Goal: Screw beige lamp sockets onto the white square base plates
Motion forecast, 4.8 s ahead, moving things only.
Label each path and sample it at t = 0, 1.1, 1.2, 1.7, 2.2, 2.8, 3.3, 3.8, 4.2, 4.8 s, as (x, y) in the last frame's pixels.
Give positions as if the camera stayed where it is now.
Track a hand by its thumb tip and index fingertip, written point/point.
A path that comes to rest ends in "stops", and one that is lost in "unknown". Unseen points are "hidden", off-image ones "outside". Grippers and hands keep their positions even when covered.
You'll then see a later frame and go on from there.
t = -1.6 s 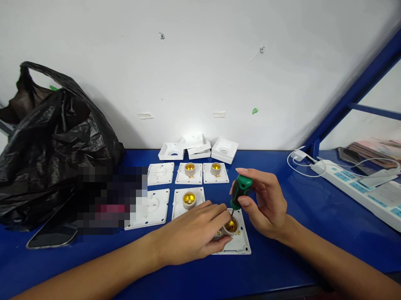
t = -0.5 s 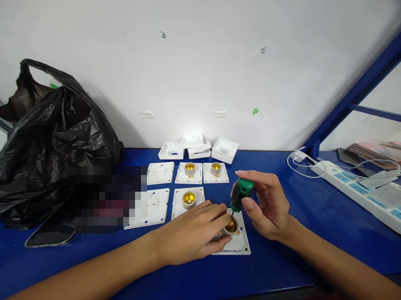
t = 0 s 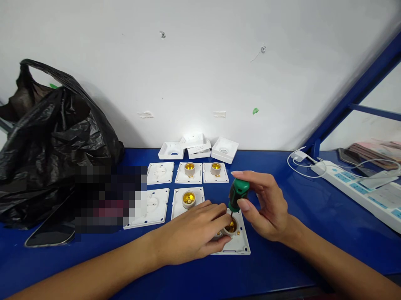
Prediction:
green and black screwdriver: (237, 196) (230, 199) (230, 199) (230, 199) (230, 199) (230, 199) (229, 198) (227, 196) (225, 196) (223, 195)
left hand: (231, 238)/(234, 230) (231, 238)/(231, 233) (231, 237)/(230, 233) (231, 237)/(230, 233) (231, 238)/(231, 232) (232, 238)/(230, 233) (233, 238)/(232, 232) (232, 238)/(228, 233) (232, 238)/(228, 233) (232, 239)/(226, 236)
right hand: (236, 204)/(235, 175) (231, 208)/(220, 181) (230, 207)/(220, 181) (231, 207)/(220, 180) (231, 208)/(220, 181) (231, 207)/(219, 181) (230, 206)/(218, 181) (225, 207)/(214, 176) (224, 207)/(213, 175) (224, 209)/(210, 173)

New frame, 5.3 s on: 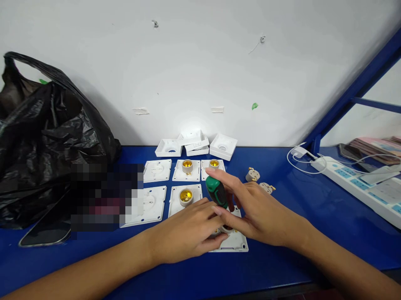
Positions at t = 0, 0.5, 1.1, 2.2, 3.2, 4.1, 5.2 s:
green and black screwdriver: (218, 194) (218, 195) (218, 196) (217, 197) (217, 198) (216, 201) (217, 202)
left hand: (228, 236)/(224, 232) (227, 236)/(224, 232) (227, 236)/(226, 232) (227, 236)/(221, 236) (226, 237)/(224, 234) (225, 236)/(222, 238) (225, 235)/(219, 243)
right hand: (219, 209)/(204, 171) (219, 209)/(204, 172) (218, 211)/(203, 173) (217, 213)/(201, 176) (218, 212)/(200, 177) (218, 214)/(199, 180) (217, 217)/(199, 185)

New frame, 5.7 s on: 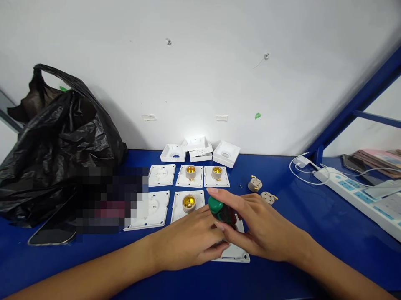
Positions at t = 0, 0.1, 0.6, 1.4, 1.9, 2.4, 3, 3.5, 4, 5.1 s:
green and black screwdriver: (221, 211) (220, 212) (221, 210) (235, 200) (252, 203) (254, 206) (241, 203) (234, 205) (244, 203) (243, 200)
left hand: (227, 244)/(221, 250) (227, 245)/(222, 251) (227, 246)/(226, 244) (228, 246)/(230, 240) (230, 245)/(234, 228) (231, 246)/(233, 232) stops
right hand: (221, 225)/(204, 193) (221, 226)/(204, 194) (222, 224)/(205, 193) (231, 206)/(227, 181) (236, 202)/(247, 192) (243, 202)/(251, 193) (237, 206)/(236, 172) (227, 212)/(226, 185) (230, 204)/(240, 182) (232, 199)/(242, 179)

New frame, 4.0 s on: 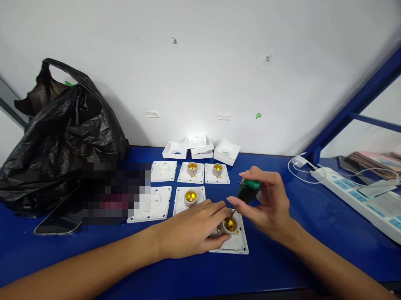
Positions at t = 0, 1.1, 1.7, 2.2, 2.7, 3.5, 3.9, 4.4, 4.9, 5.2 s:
right hand: (232, 197)/(242, 174) (234, 192)/(243, 172) (238, 199)/(246, 176) (240, 203)/(244, 178) (241, 205)/(245, 178) (244, 197)/(247, 175) (247, 193)/(250, 174) (249, 192)/(256, 175) stops

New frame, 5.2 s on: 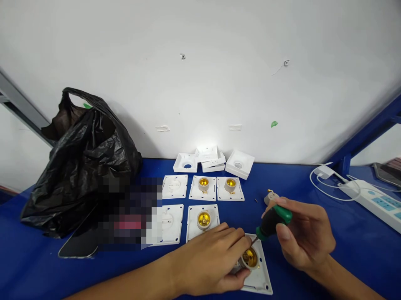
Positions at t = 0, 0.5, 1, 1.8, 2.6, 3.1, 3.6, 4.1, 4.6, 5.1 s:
green and black screwdriver: (269, 223) (269, 227) (270, 226) (264, 236) (269, 233) (266, 228) (265, 230) (266, 231) (265, 235) (268, 235)
right hand: (273, 226)/(281, 204) (269, 226)/(273, 209) (266, 225)/(269, 207) (263, 237)/(259, 221) (256, 232)/(261, 214) (263, 230)/(263, 205) (265, 235)/(280, 220) (268, 238)/(276, 217) (261, 244)/(273, 221) (265, 244)/(279, 224)

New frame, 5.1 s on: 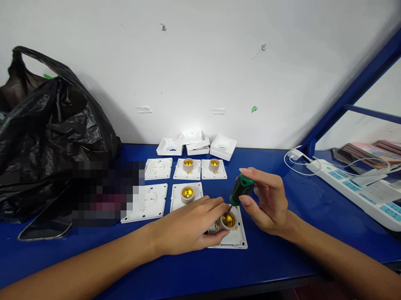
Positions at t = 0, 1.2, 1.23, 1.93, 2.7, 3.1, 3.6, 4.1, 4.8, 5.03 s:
green and black screwdriver: (239, 190) (237, 191) (237, 191) (238, 195) (238, 196) (238, 196) (237, 197) (236, 198) (234, 200) (234, 201)
left hand: (227, 233)/(231, 221) (226, 234)/(227, 222) (226, 234)/(228, 222) (226, 234)/(228, 223) (228, 232)/(226, 224) (227, 233)/(225, 224) (227, 232)/(227, 223) (228, 231)/(223, 226) (227, 231)/(228, 224) (227, 232)/(225, 228)
right hand: (238, 201)/(246, 174) (240, 203)/(240, 171) (239, 204)/(241, 172) (241, 208)/(241, 176) (239, 209)/(241, 177) (240, 209)/(241, 176) (235, 209)/(237, 177) (236, 209)/(234, 179) (232, 213)/(234, 180) (232, 214)/(233, 182)

